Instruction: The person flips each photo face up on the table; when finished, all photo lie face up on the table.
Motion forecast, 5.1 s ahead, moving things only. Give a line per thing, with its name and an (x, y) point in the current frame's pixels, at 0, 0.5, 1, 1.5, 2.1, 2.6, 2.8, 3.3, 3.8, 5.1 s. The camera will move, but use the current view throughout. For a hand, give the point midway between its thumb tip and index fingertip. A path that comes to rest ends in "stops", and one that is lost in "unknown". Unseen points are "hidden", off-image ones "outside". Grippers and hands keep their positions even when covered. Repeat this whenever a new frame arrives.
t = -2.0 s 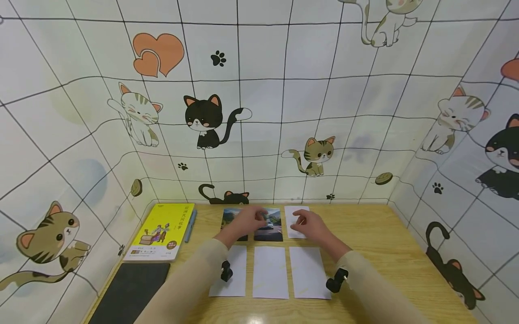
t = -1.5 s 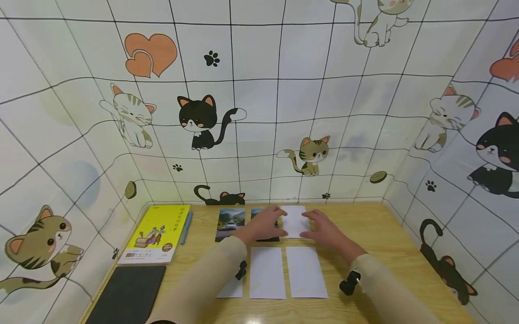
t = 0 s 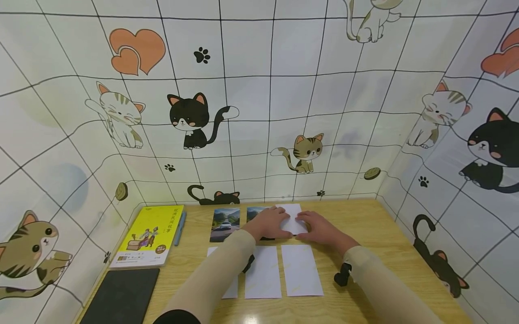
steak dish photo: (291, 221) (291, 219) (291, 218) (291, 217) (292, 216) (293, 214) (294, 213) (294, 213) (297, 210) (298, 221)
left hand: (294, 226) (295, 227) (296, 230) (296, 230) (296, 228) (297, 224) (297, 221) (298, 214) (299, 209) (299, 206)
right hand: (300, 227) (299, 228) (300, 228) (299, 230) (300, 229) (300, 225) (300, 222) (300, 214) (301, 210) (303, 198)

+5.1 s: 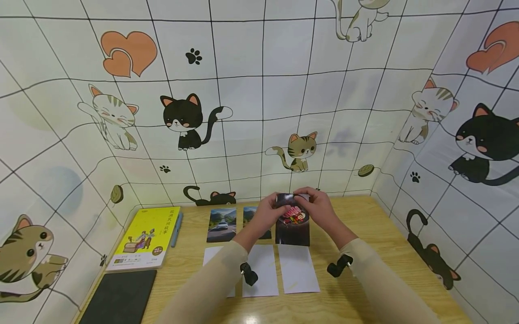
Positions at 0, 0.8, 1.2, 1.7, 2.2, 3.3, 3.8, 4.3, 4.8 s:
steak dish photo: (293, 219) (295, 216) (296, 215) (292, 209) (278, 206) (281, 206) (272, 206) (274, 210) (279, 212)
left hand: (294, 204) (296, 217) (295, 223) (281, 213) (266, 198) (269, 210) (261, 198) (265, 195) (269, 198)
right hand: (298, 196) (301, 192) (302, 192) (310, 195) (304, 207) (303, 198) (295, 213) (289, 213) (293, 203)

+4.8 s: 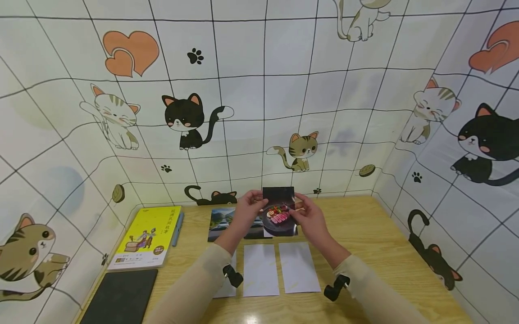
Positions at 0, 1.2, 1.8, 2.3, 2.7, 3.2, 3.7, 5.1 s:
steak dish photo: (280, 212) (288, 211) (290, 214) (291, 218) stops
left hand: (270, 197) (277, 205) (281, 210) (281, 215) (280, 217) stops
right hand: (294, 202) (303, 205) (304, 208) (304, 212) (303, 214) (302, 216) (302, 216) (300, 221)

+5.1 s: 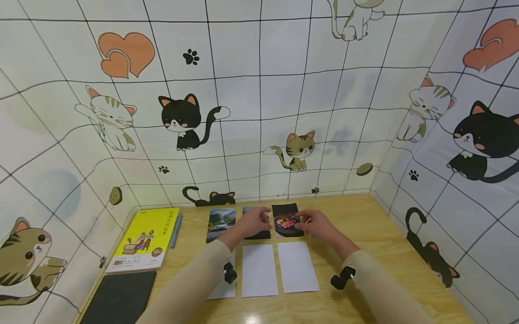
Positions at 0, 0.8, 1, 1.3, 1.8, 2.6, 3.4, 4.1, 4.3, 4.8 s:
steak dish photo: (224, 283) (224, 283) (224, 283) (224, 283) (224, 283) (224, 283) (203, 270) (200, 257) (200, 255) (198, 249)
left hand: (275, 219) (232, 247) (225, 258) (218, 269) (218, 278) stops
right hand: (298, 221) (248, 249) (236, 259) (229, 270) (222, 277) stops

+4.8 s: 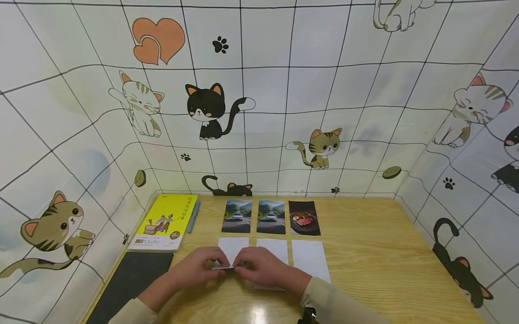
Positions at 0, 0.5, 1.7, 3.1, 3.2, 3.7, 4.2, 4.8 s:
steak dish photo: (232, 253) (232, 251) (230, 247) (230, 249) (231, 247) (234, 244) (227, 240) (228, 245)
left hand: (230, 271) (231, 267) (231, 250) (231, 238) (232, 243) (228, 251) (216, 233) (219, 233)
right hand: (237, 270) (235, 268) (236, 250) (240, 227) (242, 225) (247, 220) (249, 231) (250, 230)

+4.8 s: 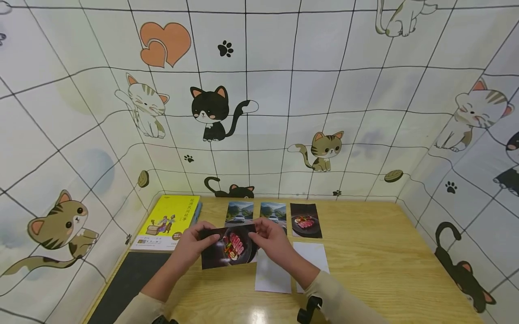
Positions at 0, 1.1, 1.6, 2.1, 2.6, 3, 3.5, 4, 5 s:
steak dish photo: (230, 246) (226, 239) (226, 246) (229, 254) (231, 251) (231, 249) (231, 254) (233, 257) (234, 261)
left hand: (221, 234) (215, 228) (220, 225) (227, 232) (222, 232) (220, 233) (220, 239) (223, 246) (224, 250)
right hand: (252, 231) (247, 246) (238, 257) (242, 231) (245, 228) (249, 229) (251, 241) (251, 248) (250, 252)

